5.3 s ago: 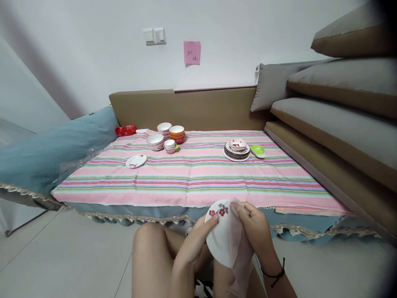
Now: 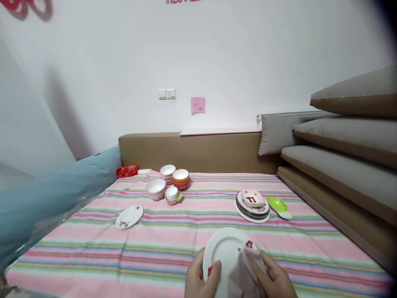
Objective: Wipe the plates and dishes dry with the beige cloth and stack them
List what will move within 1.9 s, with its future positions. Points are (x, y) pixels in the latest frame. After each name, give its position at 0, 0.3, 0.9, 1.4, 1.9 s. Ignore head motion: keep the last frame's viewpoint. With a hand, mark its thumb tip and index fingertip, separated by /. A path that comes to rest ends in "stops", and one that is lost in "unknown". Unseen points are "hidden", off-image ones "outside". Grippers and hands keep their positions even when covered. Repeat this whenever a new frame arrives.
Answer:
white plate with red flowers: (231, 263) (218, 190) (217, 207) (214, 216) (213, 210)
beige cloth: (247, 277) (224, 206) (221, 213) (220, 220) (217, 217)
left hand: (221, 260)/(219, 253) (212, 187)/(209, 184) (213, 203)/(211, 203) (209, 208)/(210, 210) (207, 206)/(206, 204)
right hand: (246, 257)/(241, 247) (228, 185)/(228, 180) (225, 199)/(222, 200) (220, 203)/(220, 205) (221, 203)/(222, 203)

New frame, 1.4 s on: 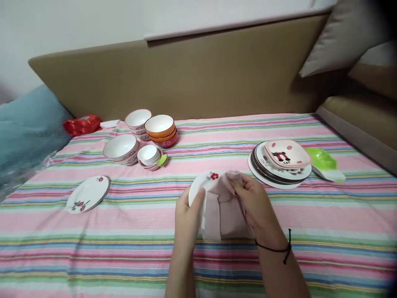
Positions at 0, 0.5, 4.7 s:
white plate with red flowers: (214, 200) (213, 190) (230, 175)
beige cloth: (226, 209) (221, 204) (233, 200)
left hand: (205, 189)/(206, 187) (200, 187)/(198, 177) unknown
right hand: (226, 178)/(224, 176) (229, 178)/(229, 174) (240, 178)/(241, 175)

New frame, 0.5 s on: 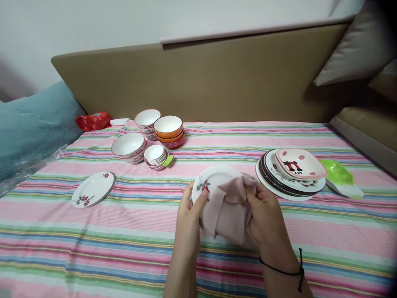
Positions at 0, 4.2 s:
white plate with red flowers: (221, 195) (238, 181)
beige cloth: (228, 210) (240, 207)
right hand: (239, 184)/(238, 179) (249, 185)/(250, 182)

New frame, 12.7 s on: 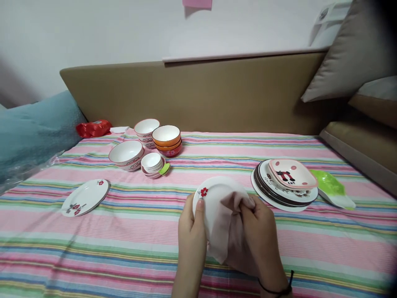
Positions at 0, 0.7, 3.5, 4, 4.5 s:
white plate with red flowers: (221, 209) (217, 208) (213, 203) (220, 203) (224, 227)
beige cloth: (233, 232) (232, 232) (224, 235) (231, 231) (231, 248)
left hand: (202, 198)/(205, 194) (201, 198)/(199, 190) (201, 198)/(194, 184) (206, 201)/(198, 186) (207, 219)/(209, 196)
right hand: (239, 201)/(235, 204) (235, 199)/(232, 199) (226, 203)/(226, 197) (232, 201)/(233, 199) (233, 221)/(223, 205)

